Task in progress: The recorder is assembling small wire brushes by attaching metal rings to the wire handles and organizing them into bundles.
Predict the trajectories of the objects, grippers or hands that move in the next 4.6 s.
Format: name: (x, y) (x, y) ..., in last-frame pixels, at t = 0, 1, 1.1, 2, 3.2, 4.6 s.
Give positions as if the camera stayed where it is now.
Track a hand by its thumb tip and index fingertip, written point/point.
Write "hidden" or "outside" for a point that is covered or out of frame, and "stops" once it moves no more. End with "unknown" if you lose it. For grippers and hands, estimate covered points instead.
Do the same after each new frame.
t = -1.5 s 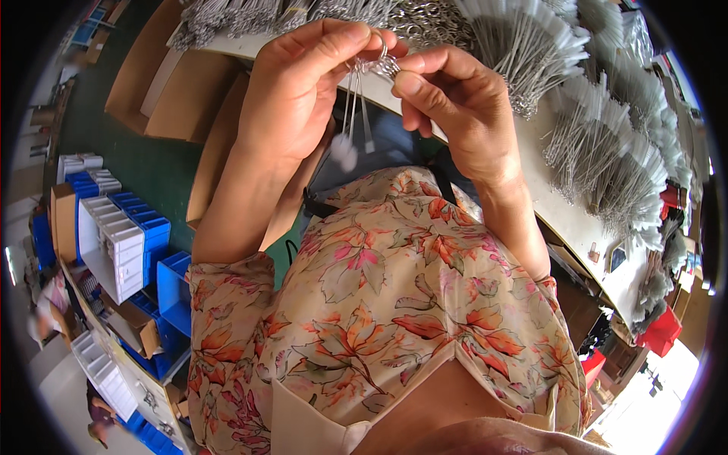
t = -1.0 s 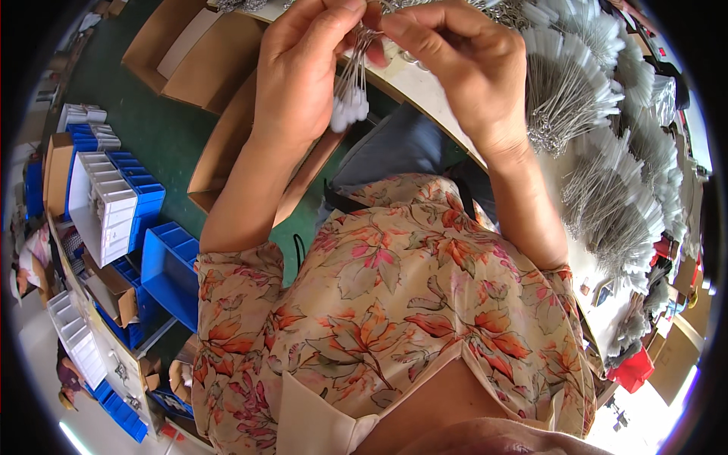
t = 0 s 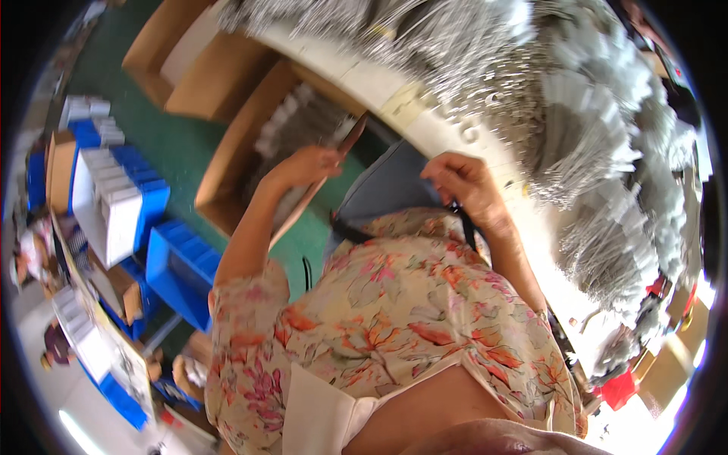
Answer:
left hand: (335, 176)/(342, 162) outside outside outside outside (495, 226)/(507, 211)
right hand: (433, 169)/(427, 175) (613, 126)/(610, 131) (612, 125)/(609, 129) (624, 150)/(622, 149) (676, 227)/(673, 231) (513, 243)/(514, 240)

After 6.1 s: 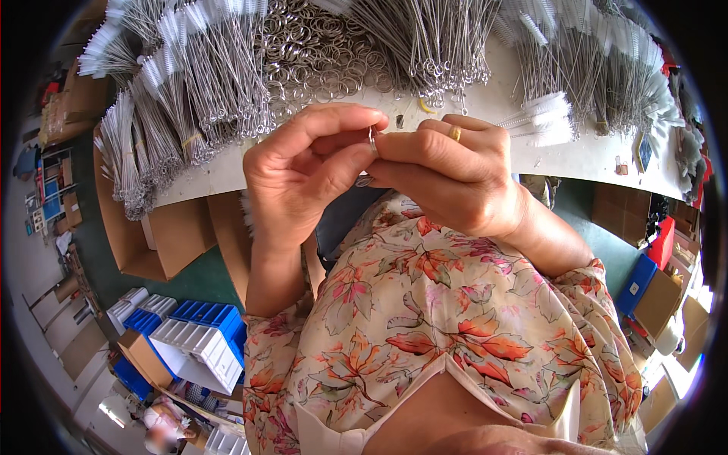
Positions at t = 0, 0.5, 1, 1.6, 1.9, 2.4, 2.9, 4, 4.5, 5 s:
bunch of white-bristled wire brushes: (478, 132) (399, 123) (416, 141) (429, 137) stops
bunch of white-bristled wire brushes: hidden hidden hidden hidden hidden hidden (613, 57) (643, 46) (462, 142) (480, 160)
metal ring: (372, 140) (364, 113) (352, 106) (350, 156) (350, 156) (350, 156) (350, 156) hidden hidden hidden
left hand: (360, 149)/(358, 112) (359, 122)/(357, 83) (336, 113)/(350, 77) (226, 52)/(218, 57) (224, 42)/(219, 47) (103, 88)/(110, 89) (137, 126)/(139, 131) (439, 42)/(450, 7) (470, 126)/(492, 101) (440, 177)/(433, 141)
right hand: (411, 183)/(393, 165) (387, 106)/(376, 115) (385, 121)/(376, 135) (376, 104)/(365, 95) outside (568, 23)/(563, 18) (620, 43)/(618, 49) unknown

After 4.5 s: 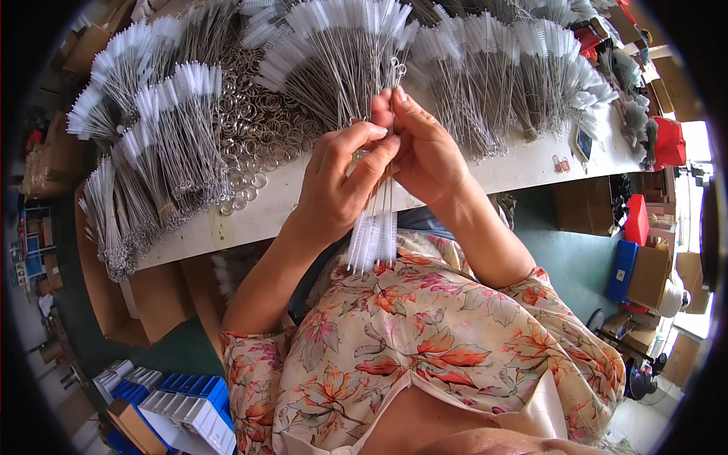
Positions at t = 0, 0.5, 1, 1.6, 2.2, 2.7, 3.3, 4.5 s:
bunch of white-bristled wire brushes: (367, 184) (368, 182) (369, 180) (338, 193) (334, 201) (321, 204) (313, 221) (269, 293)
bunch of white-bristled wire brushes: (381, 182) (392, 191) (537, 178) (355, 213) (306, 190) (306, 205) (299, 250) (264, 298)
metal ring: hidden hidden (295, 210) (295, 199) (286, 185) (275, 190) (256, 248) hidden
left hand: (388, 167)/(396, 141) (357, 211)/(347, 184) (303, 214)/(287, 212) (281, 202)/(290, 191) (269, 189)/(260, 145) (275, 177)/(274, 161) (250, 237)/(258, 223) (265, 277)/(260, 273)
right hand: (403, 91)/(384, 96) (358, 190)/(358, 196) (491, 178)/(485, 174) (332, 213)/(331, 214) (295, 164)/(294, 170) (300, 186)/(294, 182) (282, 235)/(276, 228) (277, 218)/(278, 213)

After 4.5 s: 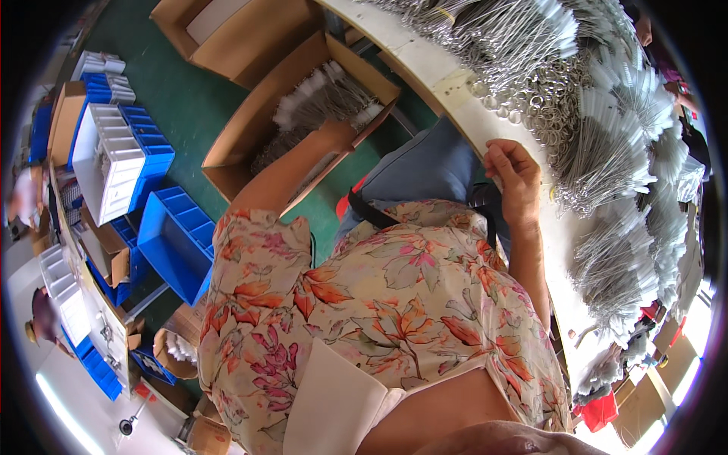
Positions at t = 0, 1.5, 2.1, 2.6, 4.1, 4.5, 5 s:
bunch of white-bristled wire brushes: hidden hidden (657, 192) (653, 200) (676, 214) (661, 219) (690, 213)
right hand: (494, 150)/(488, 145) (641, 132)/(637, 131) (652, 187)/(652, 186) (647, 194)/(649, 192) (676, 187)/(674, 190) (661, 210)/(659, 213) (696, 207)/(684, 190)

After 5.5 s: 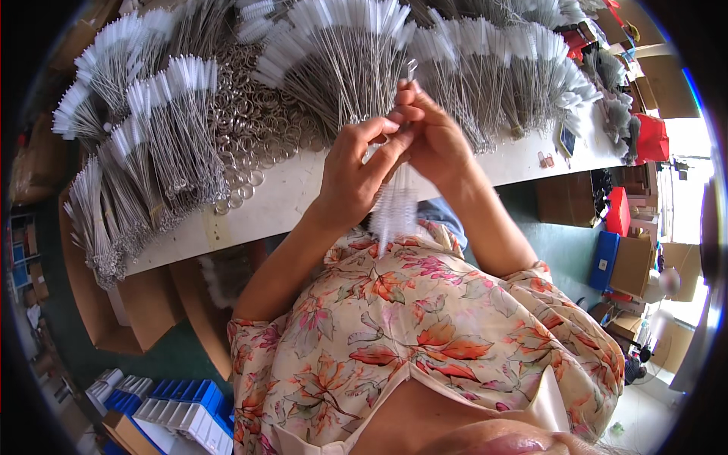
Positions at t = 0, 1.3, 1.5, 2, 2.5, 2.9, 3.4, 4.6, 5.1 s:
bunch of white-bristled wire brushes: (398, 171) (346, 170) (356, 183) (406, 155) (374, 207) (408, 157) (331, 178) (335, 195) (324, 182)
metal ring: hidden (295, 167) (306, 168) (317, 182) (319, 197) (320, 208) (304, 189) (290, 195) (298, 187)
left hand: (400, 155)/(403, 139) (280, 171)/(289, 170) (285, 165)/(300, 158) (313, 191)/(311, 161) (324, 191)/(330, 174) (313, 217)/(319, 189) (304, 195)/(285, 165) (289, 196)/(269, 166) (290, 191)/(287, 169)
right hand: (420, 84)/(398, 87) (330, 174)/(325, 171) (320, 195)/(316, 184) (347, 200)/(336, 192) (341, 217)/(335, 211) (348, 220)/(339, 216) (321, 171)/(311, 180) (321, 196)/(320, 190) (316, 180)/(309, 180)

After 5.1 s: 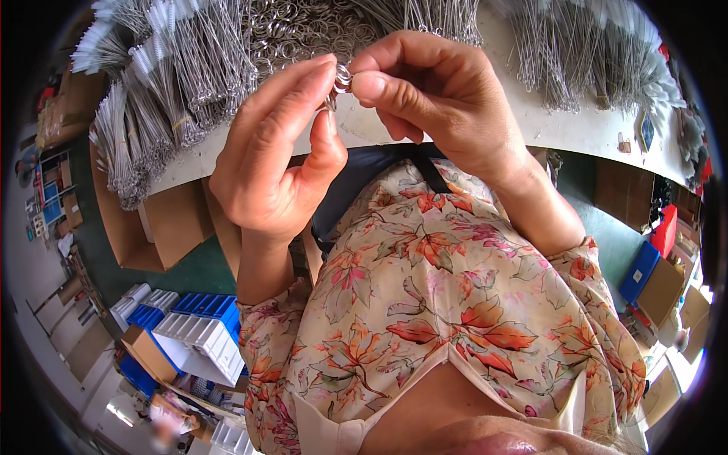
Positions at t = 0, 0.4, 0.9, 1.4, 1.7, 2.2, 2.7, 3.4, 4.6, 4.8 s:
bunch of white-bristled wire brushes: (375, 91) (378, 93) (385, 118) (457, 106) (445, 108) stops
metal ring: (334, 91) (339, 94) (339, 92) (363, 94) (358, 124) (358, 124) (358, 124) (358, 124) hidden hidden
bunch of white-bristled wire brushes: hidden hidden hidden hidden hidden hidden (134, 69) (108, 72) outside (368, 12)
left hand: (325, 97)/(320, 64) (338, 97)/(303, 56) (322, 101)/(318, 54) (263, 88)/(257, 59) (114, 126)/(113, 130) (137, 116)/(141, 122) (131, 68)/(134, 63) (116, 65)/(116, 54) (463, 29)/outside (462, 7)/outside
right hand: (362, 82)/(353, 85) (368, 77)/(357, 87) (364, 113)/(366, 115) (396, 103)/(387, 98) (394, 130)/(375, 119) (407, 90)/(403, 82) outside unknown

